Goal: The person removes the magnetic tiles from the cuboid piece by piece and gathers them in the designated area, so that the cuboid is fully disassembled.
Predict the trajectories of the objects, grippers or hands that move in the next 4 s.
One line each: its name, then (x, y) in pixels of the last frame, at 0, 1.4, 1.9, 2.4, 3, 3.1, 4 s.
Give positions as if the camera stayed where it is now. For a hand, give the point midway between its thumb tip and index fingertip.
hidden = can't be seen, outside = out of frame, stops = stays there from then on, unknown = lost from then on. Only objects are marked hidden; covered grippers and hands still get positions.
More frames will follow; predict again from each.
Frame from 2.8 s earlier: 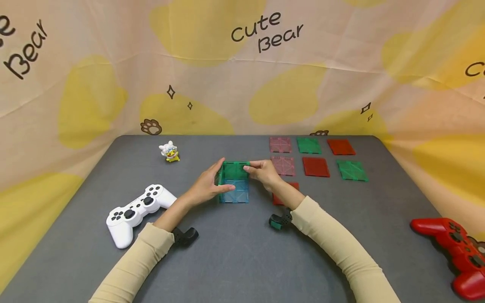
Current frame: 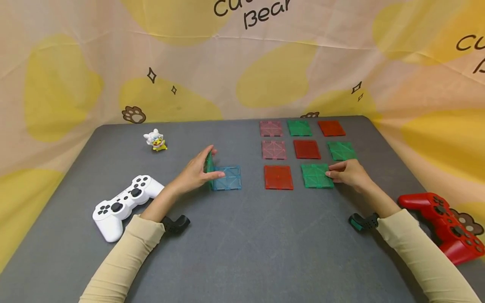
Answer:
green square magnetic tile: hidden (209, 169) (213, 142) (222, 142) (236, 147) (235, 147) (272, 194)
blue square magnetic tile: (227, 178) (233, 172) (247, 138) (257, 136) (276, 138) (287, 134) (355, 172)
right hand: (325, 171) (234, 168) (258, 132) (269, 132) (290, 133) (299, 130) (365, 170)

